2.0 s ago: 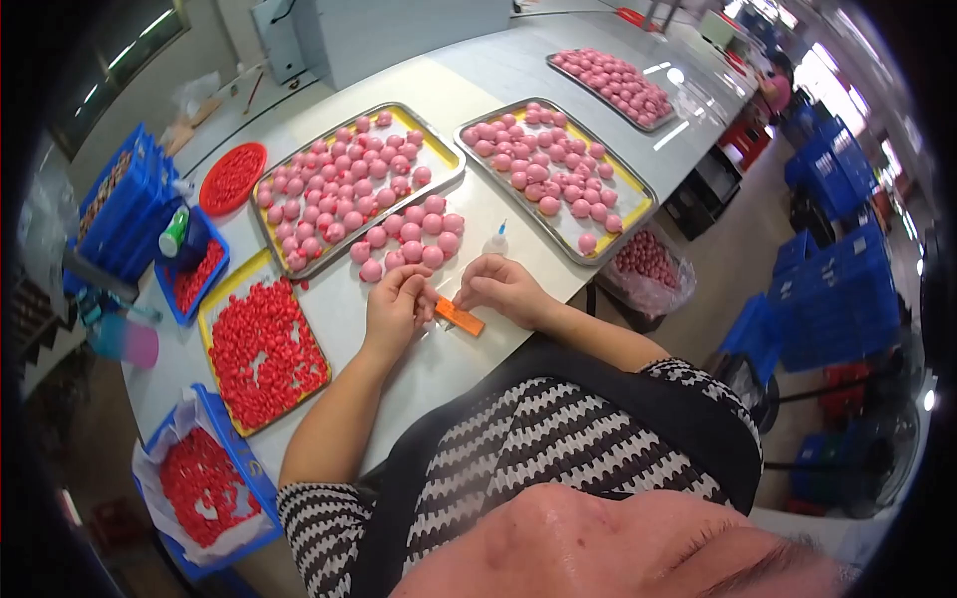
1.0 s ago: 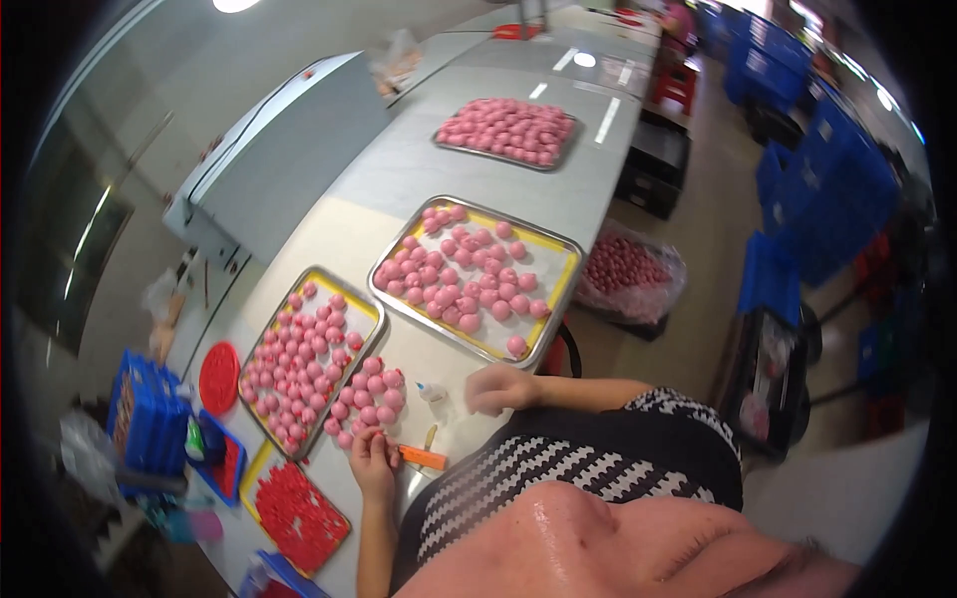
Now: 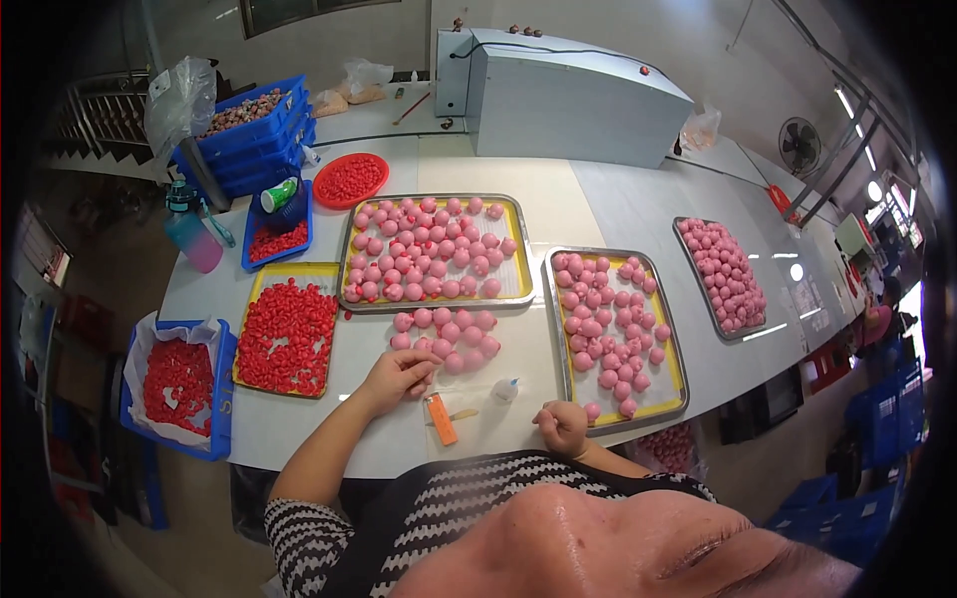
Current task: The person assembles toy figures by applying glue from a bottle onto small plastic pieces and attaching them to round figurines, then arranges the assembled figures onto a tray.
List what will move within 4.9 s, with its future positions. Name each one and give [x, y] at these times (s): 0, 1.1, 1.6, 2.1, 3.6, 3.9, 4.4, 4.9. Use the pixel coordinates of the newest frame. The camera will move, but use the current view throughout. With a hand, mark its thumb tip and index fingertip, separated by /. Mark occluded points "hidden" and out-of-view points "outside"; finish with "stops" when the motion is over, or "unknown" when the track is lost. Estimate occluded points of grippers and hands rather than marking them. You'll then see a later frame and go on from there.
white glue bottle with blue nozzle: [504, 392] [506, 389] [512, 386] [500, 396] [497, 404] [506, 396] [512, 371] [509, 372]
round pink figurine: [591, 411] [591, 411] [591, 411] [591, 411] [591, 411] [591, 411] [591, 411] [564, 401]
small red plastic piece: hidden [437, 368] [452, 374] [455, 381] [453, 385] [452, 385] [456, 389] [459, 395]
left hand: [430, 367]/[440, 364] [440, 371]/[444, 362] [454, 379]/[459, 365] [452, 387]/[456, 371] [451, 391]/[456, 376] [450, 391]/[454, 376] [453, 395]/[456, 379] [456, 402]/[459, 389]
right hand: [539, 413]/[539, 422] [514, 399]/[529, 375] [505, 398]/[512, 381] [496, 407]/[510, 391] [493, 411]/[505, 397] [500, 405]/[513, 392] [527, 382]/[541, 356] [556, 415]/[569, 390]

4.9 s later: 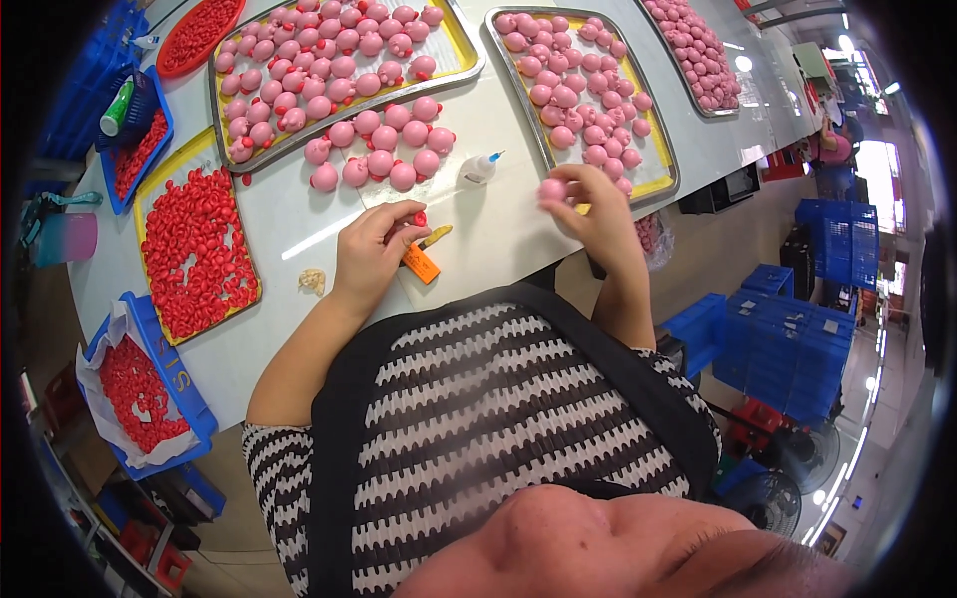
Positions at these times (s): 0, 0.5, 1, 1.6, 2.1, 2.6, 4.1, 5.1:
round pink figurine: [552, 191] [449, 224] [445, 241] [443, 227] [445, 216] [437, 243] [438, 221] [456, 204]
small red plastic piece: [420, 218] [428, 230] [431, 248] [427, 229] [427, 219] [436, 251] [433, 231] [417, 210]
left hand: [419, 228]/[418, 210] [430, 238]/[428, 220] [422, 247]/[427, 218] [424, 240]/[425, 219] [426, 232]/[424, 209] [440, 256]/[442, 219] [440, 243]/[430, 202] [416, 221]/[418, 207]
right hand: [546, 210]/[554, 176] [450, 248]/[448, 209] [448, 262]/[437, 225] [444, 248]/[440, 214] [450, 237]/[444, 201] [449, 247]/[426, 225] [443, 260]/[428, 212] [453, 225]/[452, 190]

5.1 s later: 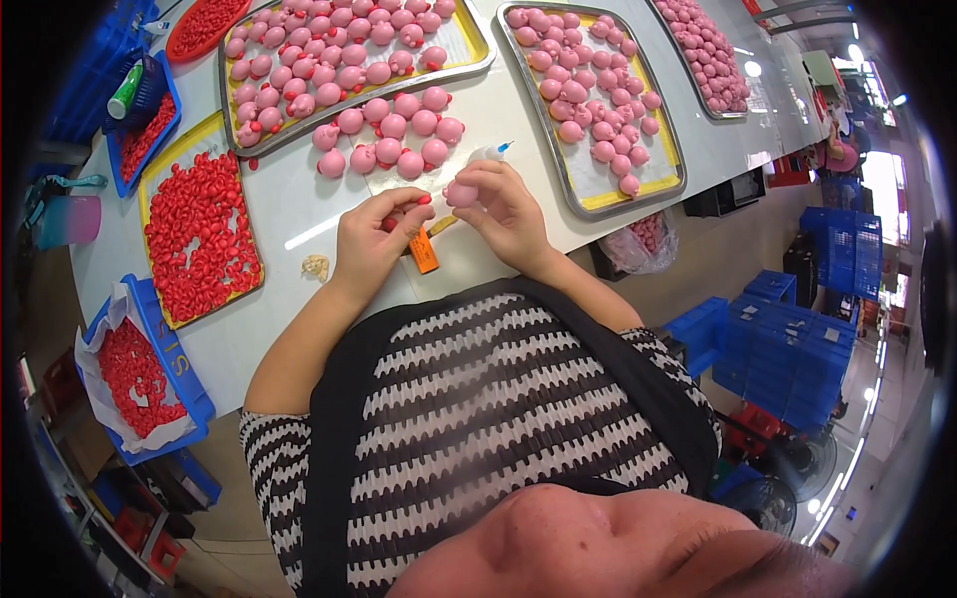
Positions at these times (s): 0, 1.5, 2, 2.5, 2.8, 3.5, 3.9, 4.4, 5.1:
white glue bottle with blue nozzle: [484, 157] [484, 157] [484, 157] [484, 157] [484, 157] [484, 157] [502, 169] [486, 187] [509, 211]
small red plastic piece: [423, 199] hidden [476, 194] [468, 208] [450, 221] hidden hidden hidden [412, 203]
left hand: [421, 210]/[424, 196] [427, 227]/[457, 203] [417, 220]/[454, 193] [426, 209]/[431, 233] [436, 218]/[460, 226] [408, 189]/[427, 189] [410, 193]/[428, 195] [417, 199]/[430, 188] [417, 216]/[412, 192]
right hand: [458, 215]/[459, 179] [462, 213]/[457, 191] [474, 207]/[470, 181] [464, 218]/[463, 196] [444, 234]/[452, 209] [495, 174]/[521, 143] [485, 176]/[495, 157] [478, 202]/[484, 169] [499, 224]/[513, 196]

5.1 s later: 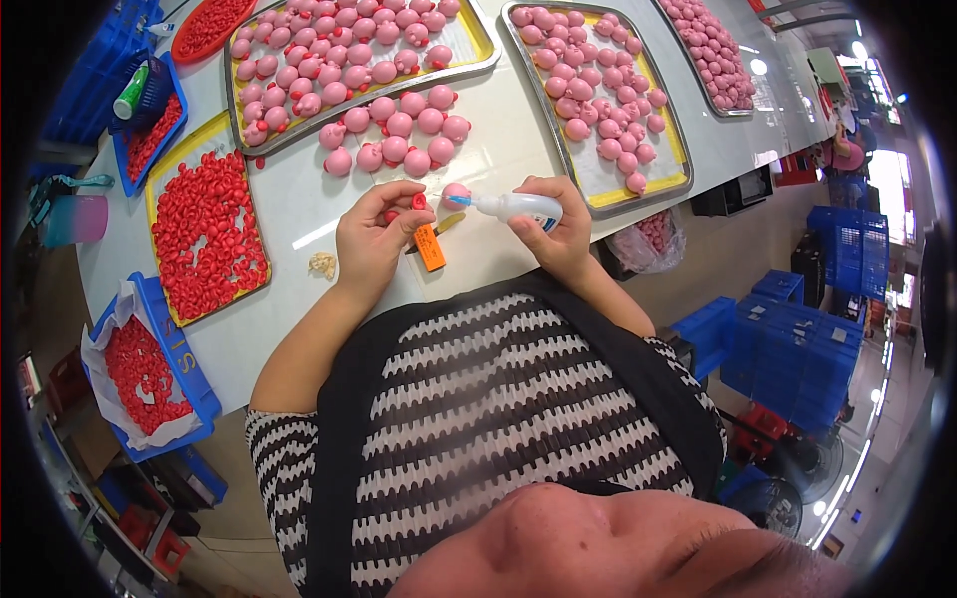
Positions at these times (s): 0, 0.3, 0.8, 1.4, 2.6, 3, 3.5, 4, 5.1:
white glue bottle with blue nozzle: [516, 208] [509, 218] [500, 221] [504, 219] [512, 158] stops
round pink figurine: [455, 196] [455, 196] [455, 196] [455, 196] [455, 196] [467, 183] [456, 207] [452, 223] [454, 206]
small red plastic piece: [419, 200] [422, 203] [426, 207] [425, 208] [418, 200] [422, 201] [432, 209] [436, 224] [436, 206]
left hand: [424, 213]/[419, 190] [429, 214]/[422, 192] [430, 217]/[425, 196] [436, 220]/[426, 197] [431, 214]/[413, 192] [431, 215]/[420, 191] [435, 221]/[429, 201] [442, 234]/[435, 202] [435, 218]/[433, 193]
right hand: [506, 221]/[520, 194] [492, 229]/[511, 201] [488, 230]/[503, 202] [490, 227]/[508, 203] [497, 190]/[509, 173] [470, 198]/[465, 166] [464, 225]/[455, 183] [463, 233]/[451, 203] [462, 225]/[452, 186]

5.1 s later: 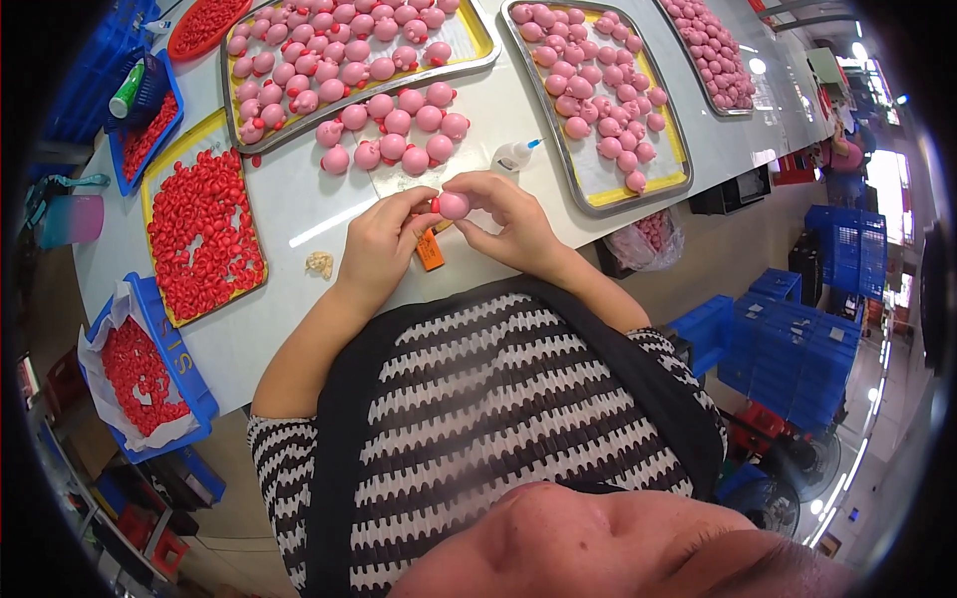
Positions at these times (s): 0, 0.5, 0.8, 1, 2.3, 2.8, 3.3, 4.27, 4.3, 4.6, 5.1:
white glue bottle with blue nozzle: [511, 157] [511, 157] [511, 157] [511, 157] [499, 178] [476, 195] [504, 192] [503, 201] [503, 201] [500, 203] [509, 205]
round pink figurine: [453, 205] [454, 200] [449, 206] [448, 208] [369, 158] stops
left hand: [434, 216]/[431, 191] [438, 216]/[432, 198] [431, 215]/[431, 210] [427, 213]/[429, 209] [421, 192]/[442, 188] [417, 192]/[430, 183] [420, 200]/[424, 188] [433, 211]/[431, 186] stops
right hand: [461, 224]/[451, 185] [460, 218]/[455, 183] [458, 219]/[450, 191] [456, 220]/[448, 192] [487, 191]/[492, 162] [479, 210]/[472, 176] [506, 195]/[507, 175] [496, 201]/[510, 183] [495, 202]/[510, 183] [494, 203]/[507, 184] [505, 200]/[516, 183]

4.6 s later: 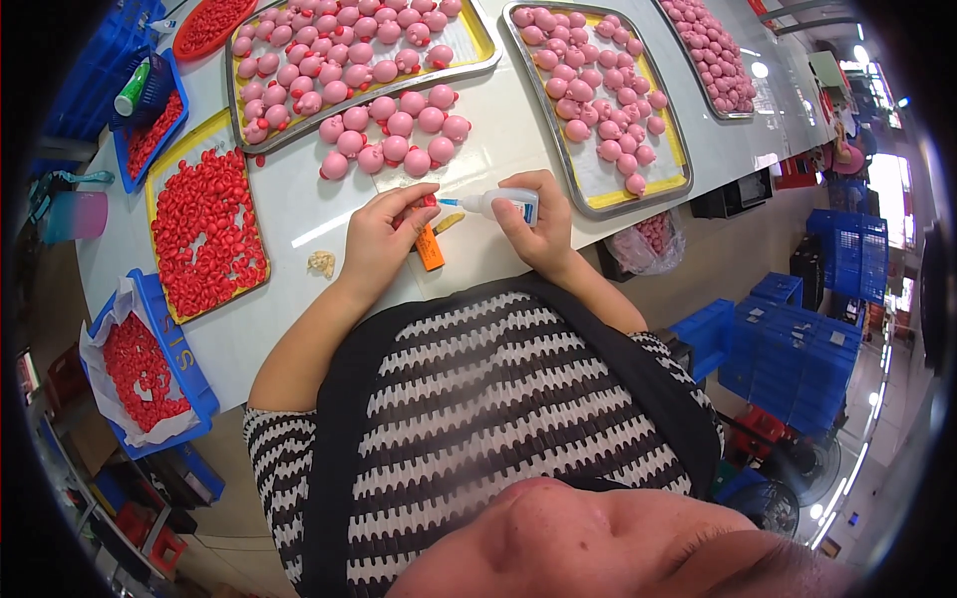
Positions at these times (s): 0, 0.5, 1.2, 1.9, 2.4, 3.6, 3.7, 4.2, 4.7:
right hand: [494, 204]/[507, 186] [504, 200]/[516, 185] [500, 202]/[511, 187] [507, 194]/[515, 179] stops

